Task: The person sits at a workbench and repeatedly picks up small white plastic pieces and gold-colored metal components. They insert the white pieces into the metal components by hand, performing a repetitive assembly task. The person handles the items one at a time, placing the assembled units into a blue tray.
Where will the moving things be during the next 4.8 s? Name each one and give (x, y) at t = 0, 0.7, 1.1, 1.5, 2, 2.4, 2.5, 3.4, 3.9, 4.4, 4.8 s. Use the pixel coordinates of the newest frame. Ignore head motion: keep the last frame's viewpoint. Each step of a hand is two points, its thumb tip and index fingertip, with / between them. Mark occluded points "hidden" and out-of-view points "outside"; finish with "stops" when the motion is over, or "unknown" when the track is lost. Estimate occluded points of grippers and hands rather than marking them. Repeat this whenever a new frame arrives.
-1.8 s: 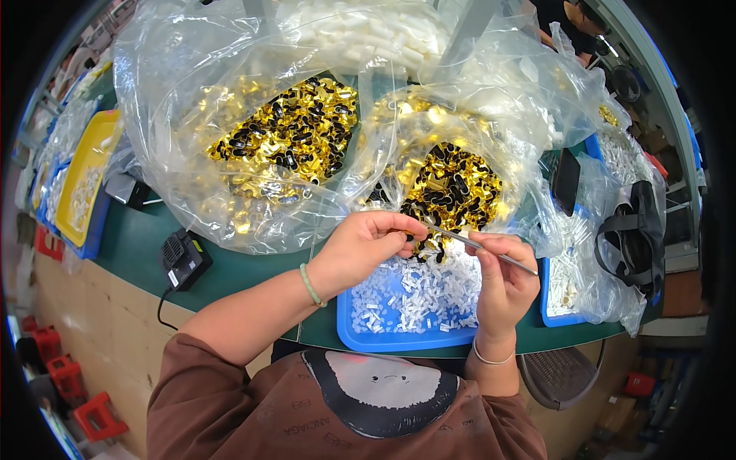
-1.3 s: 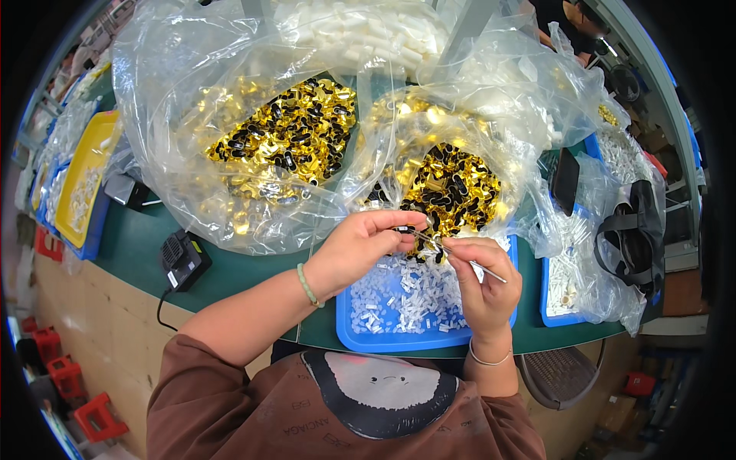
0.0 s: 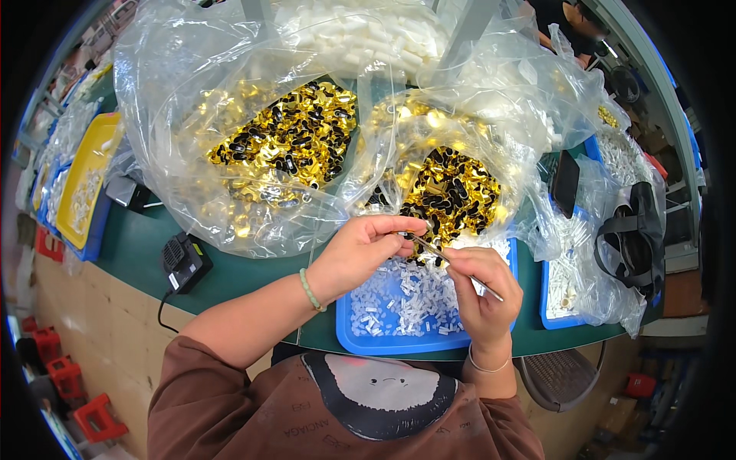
left hand: (404, 239)/(422, 226) (404, 240)/(423, 227) (404, 239)/(423, 228) (397, 242)/(421, 225) (396, 244)/(420, 226) (398, 245)/(422, 226) (398, 244)/(422, 225) (399, 249)/(423, 223) (385, 247)/(407, 232) (379, 261)/(392, 249) (380, 257)/(394, 246)
right hand: (445, 268)/(456, 260) (440, 267)/(449, 259) (438, 269)/(447, 261) (444, 268)/(454, 262) (440, 266)/(448, 258) (437, 266)/(446, 258) (439, 267)/(448, 261) (446, 267)/(457, 259) (436, 272)/(432, 262) (377, 317)/(367, 285) (373, 326)/(366, 301)

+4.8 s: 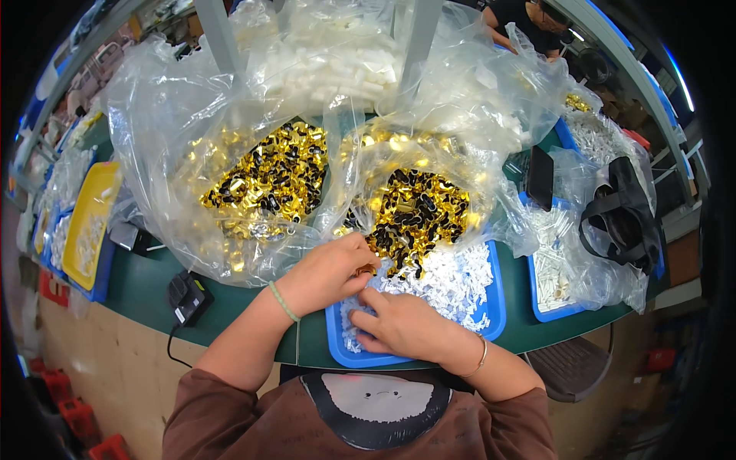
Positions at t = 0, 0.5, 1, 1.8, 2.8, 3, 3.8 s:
metal tweezers: hidden hidden (386, 303) hidden (425, 259) (428, 259) (432, 259)
gold and black metal component: (368, 269) (370, 258) (375, 250) (384, 271) (384, 263) (388, 254) (393, 249)
left hand: (364, 277)/(376, 266) (368, 265)/(376, 256) (372, 255)/(381, 248) (383, 251)/(397, 257) (386, 252)/(404, 245) (387, 255)/(403, 240) (385, 253)/(402, 237)
right hand: (366, 341)/(356, 319) (365, 343)/(356, 328) (389, 309)/(387, 303) (402, 263)/(398, 256) (408, 262)/(410, 250) stops

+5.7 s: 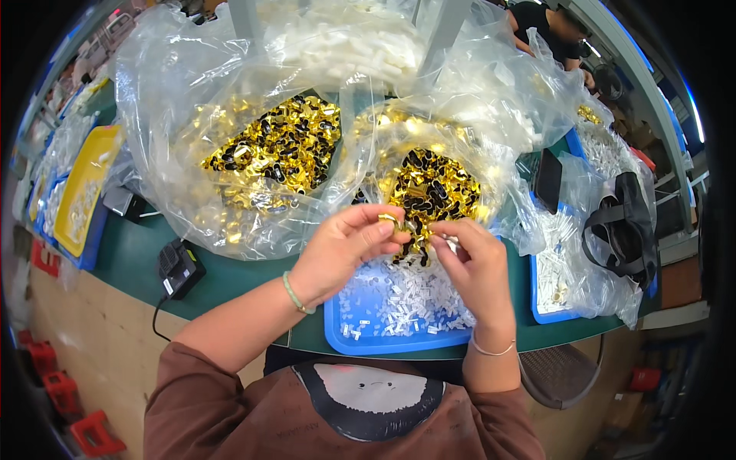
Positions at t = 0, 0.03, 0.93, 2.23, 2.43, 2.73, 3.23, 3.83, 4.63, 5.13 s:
metal tweezers: (452, 242) (450, 245) (422, 262) (440, 242) (446, 243) (439, 243) (435, 250) (431, 248) (432, 258) (423, 260)
gold and black metal component: (391, 223) (388, 220) (400, 224) (410, 240) (411, 239) (411, 236) (411, 234) (407, 238) (405, 249) (404, 257)
left hand: (390, 229)/(403, 215) (386, 225)/(398, 210) (384, 222)/(399, 206) (398, 243)/(412, 230) (395, 239)/(412, 226) (397, 238)/(414, 223) (400, 238)/(418, 222) (394, 238)/(411, 227) (398, 252)/(415, 243) (395, 251)/(412, 245)
right hand: (433, 253)/(435, 237) (435, 254)/(437, 240) (422, 275)/(424, 262) (424, 245)/(429, 238) (428, 242)/(431, 234) (422, 241)/(427, 235) (416, 241)/(424, 236) (418, 248)/(415, 227) (408, 261)/(413, 244) (406, 265)/(409, 248)

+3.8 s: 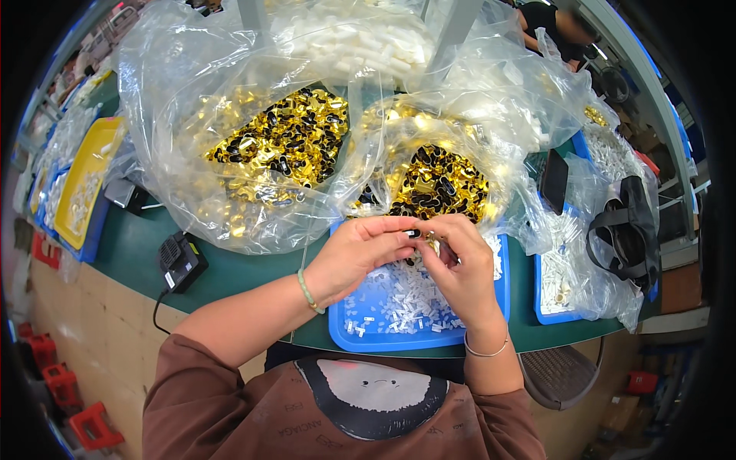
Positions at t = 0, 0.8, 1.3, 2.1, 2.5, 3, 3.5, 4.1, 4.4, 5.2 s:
metal tweezers: (438, 245) (439, 254) (429, 257) (469, 240) (433, 255) (430, 251) (448, 246) (464, 238) (453, 239) (458, 236)
gold and black metal component: (414, 233) (412, 245) (410, 253) (411, 246) hidden hidden hidden hidden hidden hidden
gold and black metal component: hidden hidden hidden hidden hidden (402, 233) (413, 243) (419, 239) stops
small white plastic insert: hidden hidden hidden hidden hidden hidden (420, 241) (434, 236) (424, 234) hidden
left hand: (400, 233)/(418, 223) (404, 247)/(422, 239) (401, 247)/(418, 241) (402, 241)/(417, 236) (304, 144)/(305, 123) (393, 241)/(411, 225) (406, 255)/(414, 238) (405, 249)/(413, 232) (408, 245)/(415, 229) (410, 242)/(422, 221)
right hand: (424, 244)/(422, 223) (414, 257)/(420, 240) (412, 261)/(415, 244) (440, 237)/(443, 220) (424, 263)/(424, 249) (418, 261)/(422, 245) (429, 251)/(433, 241) (442, 240)/(446, 237) (435, 240)/(440, 237) (439, 237)/(440, 235)

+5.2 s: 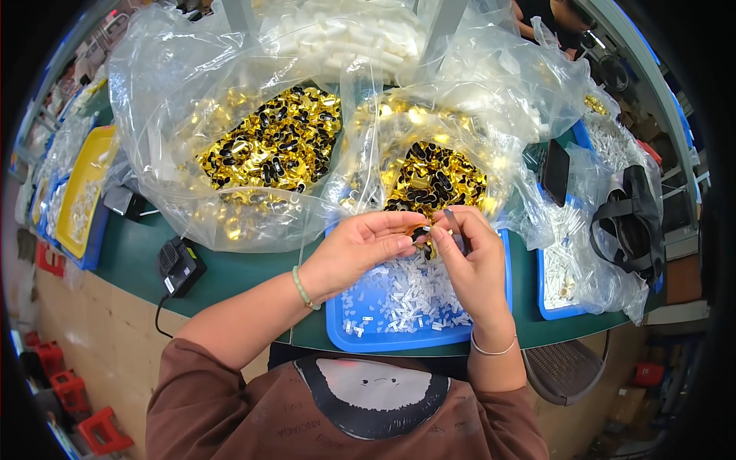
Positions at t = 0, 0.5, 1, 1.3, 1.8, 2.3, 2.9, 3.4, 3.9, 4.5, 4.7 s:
metal tweezers: (455, 232) (444, 237) (436, 242) (440, 242) (435, 253) (429, 256) (395, 297) (390, 292) (451, 243) stops
gold and black metal component: (420, 233) (417, 231) (415, 231) (412, 235) (405, 237) (402, 242) (394, 218) (395, 217) (409, 221) (414, 230) (415, 232)
small white plastic insert: hidden hidden hidden (412, 235) hidden hidden (393, 218) hidden hidden hidden hidden
left hand: (406, 240)/(419, 218) (408, 240)/(421, 215) (409, 241)/(421, 218) (403, 237)/(417, 221) (401, 241)/(415, 227) (398, 242)/(417, 230) (392, 227)/(405, 208) (396, 225)/(407, 208) (392, 222)/(407, 212) (403, 232)/(418, 218) (405, 234)/(419, 224)
right hand: (436, 234)/(438, 231) (426, 238)/(431, 233) (421, 239)/(432, 236) (422, 242)/(429, 224) (416, 250)/(416, 225) (410, 255)/(414, 232) (393, 303)/(393, 285) (399, 295)/(400, 286) (421, 246)/(424, 241) stops

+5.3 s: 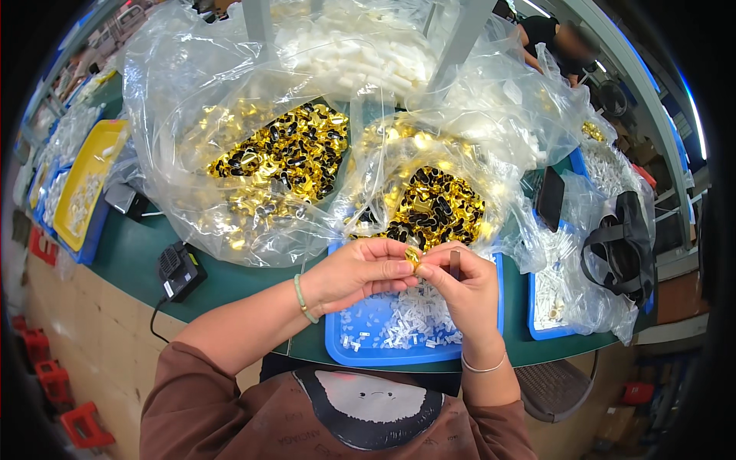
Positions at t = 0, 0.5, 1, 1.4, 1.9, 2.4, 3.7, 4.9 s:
metal tweezers: (454, 268) (459, 266) (414, 278) (406, 280) (417, 277) (434, 272) (442, 264) (445, 263)
gold and black metal component: hidden hidden hidden hidden hidden (393, 269) (416, 252) (418, 254)
left hand: (404, 263)/(414, 254) (404, 260)/(415, 251) (379, 246)/(391, 232) (356, 274)/(370, 256) (348, 281)/(357, 267) (390, 281)/(403, 264) (406, 260)/(418, 239) (404, 256)/(417, 241)
right hand: (422, 268)/(424, 264) (424, 266)/(426, 258) (408, 287)/(411, 276) (404, 287)/(405, 278) (410, 283)/(412, 275) (421, 271)/(425, 261) (421, 258)/(428, 255) (424, 260)/(431, 250)

